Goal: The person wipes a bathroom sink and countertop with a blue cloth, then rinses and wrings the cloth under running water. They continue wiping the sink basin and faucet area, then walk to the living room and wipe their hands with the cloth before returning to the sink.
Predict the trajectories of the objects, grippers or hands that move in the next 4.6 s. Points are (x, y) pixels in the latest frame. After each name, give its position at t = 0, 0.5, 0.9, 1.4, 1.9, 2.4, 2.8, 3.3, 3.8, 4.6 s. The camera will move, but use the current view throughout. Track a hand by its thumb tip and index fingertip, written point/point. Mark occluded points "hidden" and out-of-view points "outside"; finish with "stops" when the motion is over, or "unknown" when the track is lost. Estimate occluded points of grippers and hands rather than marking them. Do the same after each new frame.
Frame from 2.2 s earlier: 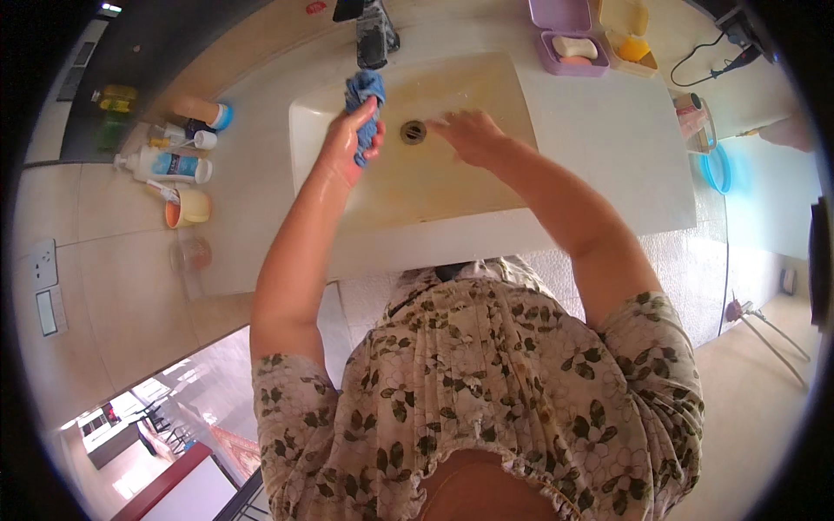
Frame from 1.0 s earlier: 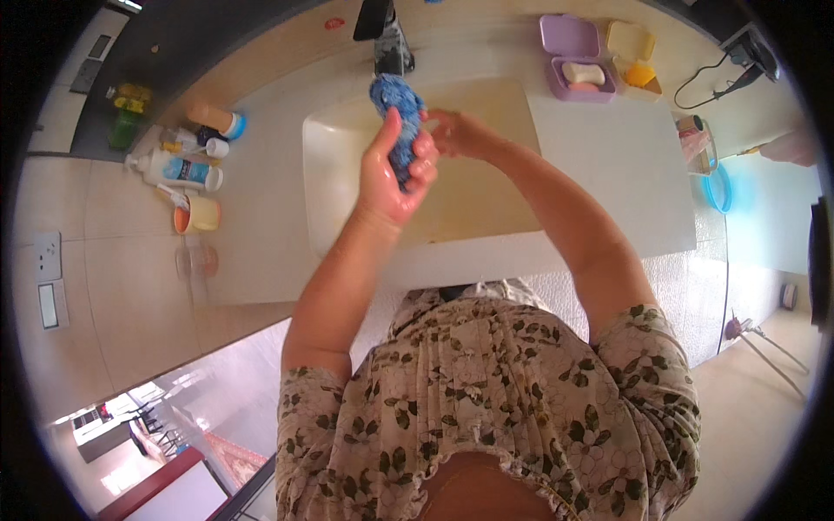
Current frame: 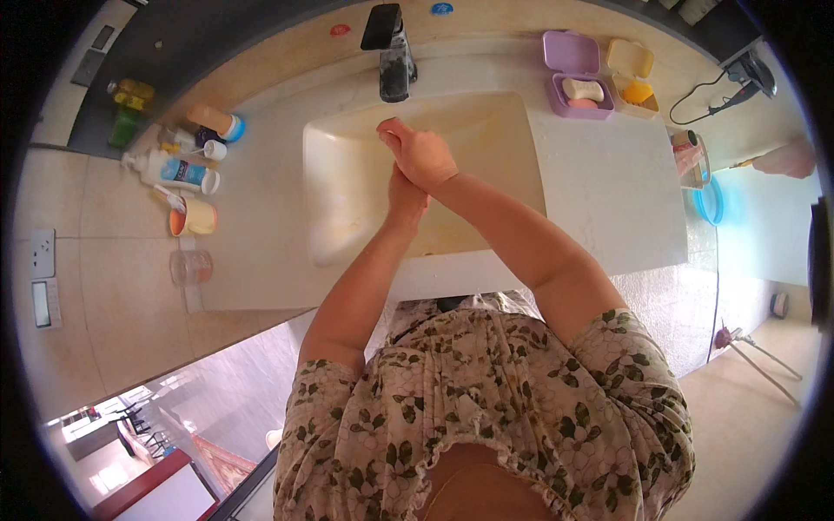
blue cloth: (482, 142) (449, 133) (459, 174) (441, 169) (432, 167) (332, 120) (431, 124) (443, 133) (356, 150) (239, 317)
left hand: (431, 165)/(425, 167) (414, 135)/(485, 164) (486, 185)/(470, 189) (446, 170)/(439, 169) (445, 169)/(431, 163) (331, 111)/(344, 100) (442, 172)/(415, 122) (426, 128)/(421, 127) (294, 147)/(311, 124) (223, 364)/(207, 325)
right hand: (381, 135)/(386, 135) (465, 36)/(353, 54) (423, 102)/(392, 118) (421, 118)/(413, 120) (444, 113)/(436, 113) (620, 62)/(558, 24) (431, 120)/(421, 114) (456, 104)/(432, 111) (409, 100)/(401, 92) (206, 277)/(216, 272)

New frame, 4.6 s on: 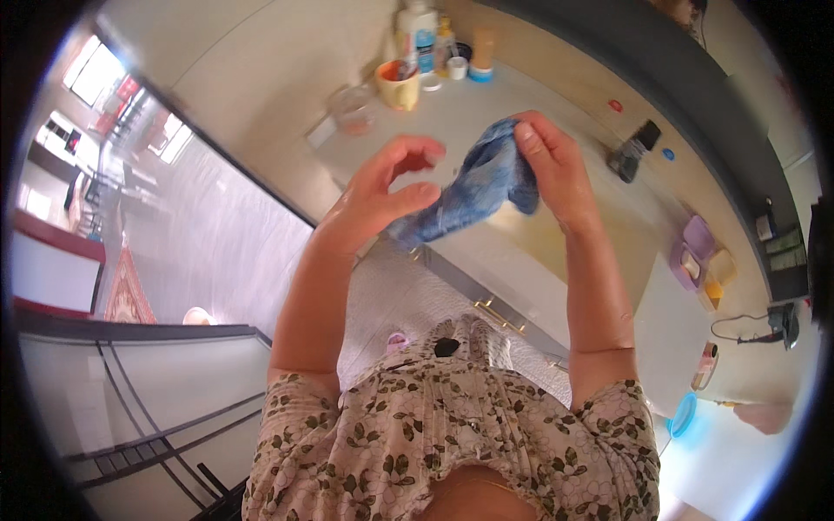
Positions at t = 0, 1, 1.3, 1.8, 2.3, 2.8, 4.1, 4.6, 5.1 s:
blue cloth: (480, 185) (431, 115) (508, 182) (408, 229) (411, 203) (460, 212) (381, 240) (446, 168) (353, 326)
left hand: (445, 197)/(445, 156) (355, 150)/(344, 124) (473, 243)/(489, 223) (389, 172)/(391, 157) (468, 250)/(460, 238) (424, 180)/(425, 169) (431, 157)/(426, 146) (456, 176)/(457, 165) (364, 127)/(369, 129)
right hand: (517, 135)/(508, 140) (535, 114)/(530, 90) (515, 172)/(483, 147) (453, 231)/(448, 227) (420, 216)/(412, 205) (428, 176)/(418, 177) (332, 254)/(322, 231) (414, 168)/(403, 147) (322, 314)/(304, 292)

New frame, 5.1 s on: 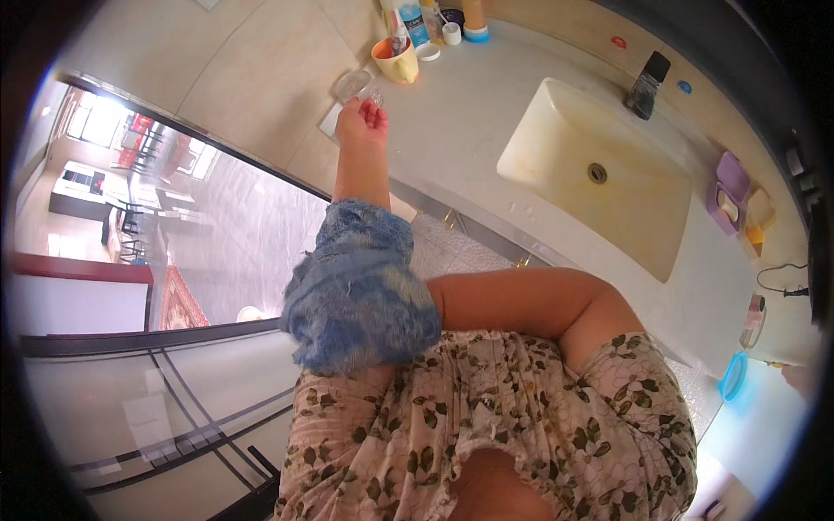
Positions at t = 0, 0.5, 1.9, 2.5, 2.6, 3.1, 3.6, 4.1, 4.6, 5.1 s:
blue cloth: (358, 293) (442, 172) (570, 250) (427, 230) (437, 246) (212, 244) (188, 156) (203, 90) (278, 11) outside
left hand: (355, 99)/(361, 100) (285, 19)/(286, 23) (596, 253)/(609, 195) (434, 223)/(427, 214) (431, 241)/(423, 224) (195, 243)/(201, 232) (177, 161)/(183, 152) (214, 71)/(215, 68) (287, 4)/outside outside
right hand: (326, 284)/(306, 265) (399, 173)/(396, 169) (413, 134)/(410, 137) (290, 228)/(292, 231) (275, 215)/(276, 217) (216, 227)/(214, 220) (179, 150)/(182, 148) (194, 52)/(195, 53) outside outside

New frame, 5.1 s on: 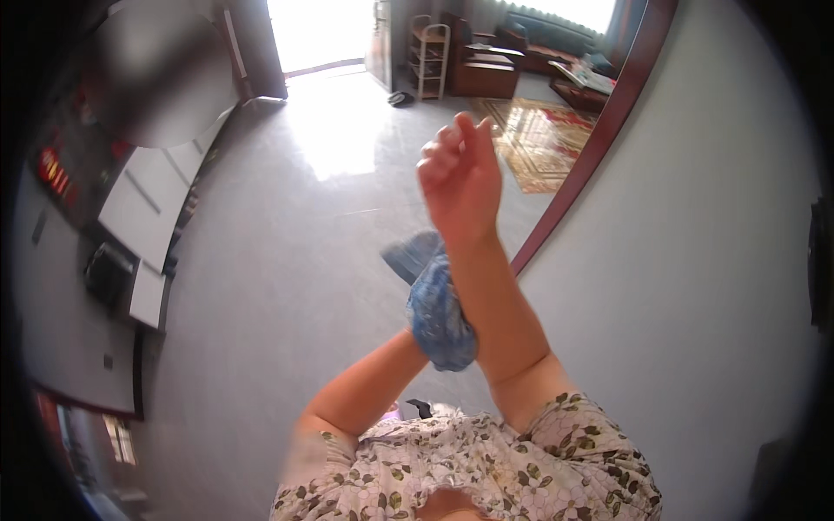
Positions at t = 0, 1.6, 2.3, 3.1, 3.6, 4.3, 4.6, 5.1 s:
blue cloth: (437, 302) (522, 90) (557, 78) (592, 83) (603, 73) (626, 87) (624, 89) (637, 97)
left hand: (490, 296)/(488, 264) (548, 90)/(556, 89) (571, 83)/(577, 82) (602, 76)/(607, 80) (603, 70)/(606, 69) (623, 81)/(625, 84) (623, 81)/(625, 85) (622, 91)/(623, 94)
right hand: (491, 127)/(466, 124) (575, 48)/(568, 43) (593, 42)/(592, 43) (600, 58)/(600, 57) (598, 69)/(600, 68) (620, 82)/(621, 81) (623, 86)/(623, 86) (633, 93)/(636, 96)

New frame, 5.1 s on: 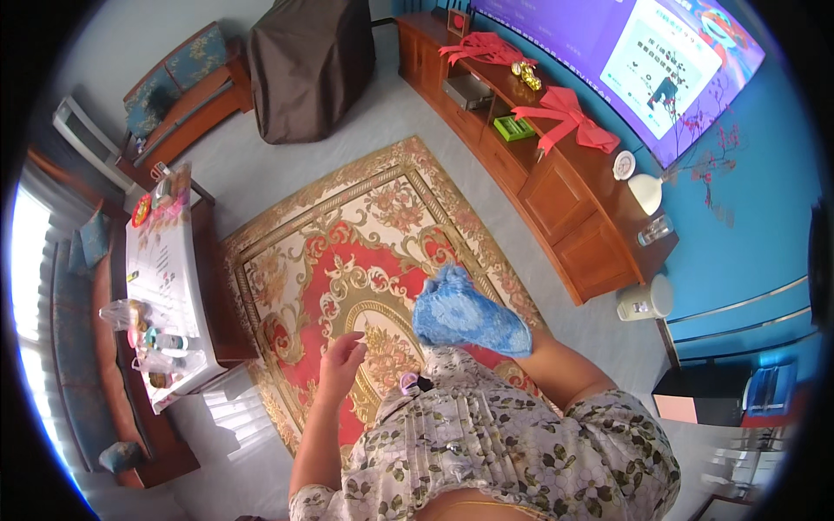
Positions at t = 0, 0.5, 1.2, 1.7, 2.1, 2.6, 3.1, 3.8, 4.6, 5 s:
blue cloth: (467, 317) (428, 209) (362, 213) (365, 218) (376, 221) (393, 259) (447, 294) (455, 292) (423, 289) (451, 353)
left hand: (363, 347)/(361, 336) (373, 280)/(371, 268) (321, 246)/(329, 236) (327, 243)/(334, 232) (335, 244)/(346, 230) (351, 253)/(363, 245) (406, 281)/(415, 272) (414, 273)/(419, 264) (387, 254)/(403, 246) (447, 254)/(456, 260)
right hand: (427, 327)/(435, 307) (422, 180)/(392, 187) (352, 175)/(331, 184) (362, 173)/(334, 185) (364, 185)/(358, 178) (357, 243)/(360, 239) (403, 282)/(414, 262) (416, 276)/(426, 260) (394, 273)/(396, 265) (432, 328)/(443, 318)

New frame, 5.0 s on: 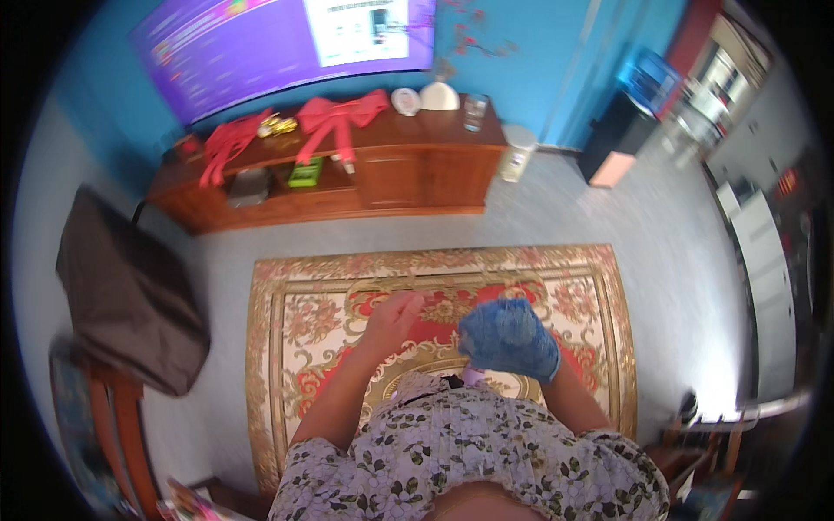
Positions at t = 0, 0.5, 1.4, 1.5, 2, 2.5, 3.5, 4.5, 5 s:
blue cloth: (508, 339) (627, 229) (728, 229) (720, 221) (723, 187) (738, 175) (727, 153) (722, 115) (691, 84)
left hand: (422, 301)/(428, 296) (634, 147)/(631, 128) (731, 212)/(734, 203) (734, 201)/(736, 194) (726, 153)/(725, 150) (736, 170)/(739, 167) (726, 145)/(728, 150) (718, 116)/(716, 114) (697, 89)/(697, 86)
right hand: (478, 345)/(475, 332) (608, 209)/(620, 201) (719, 205)/(722, 203) (714, 202)/(719, 199) (715, 172)/(716, 172) (738, 167)/(734, 166) (724, 152)/(723, 152) (712, 114)/(711, 109) (698, 75)/(697, 73)

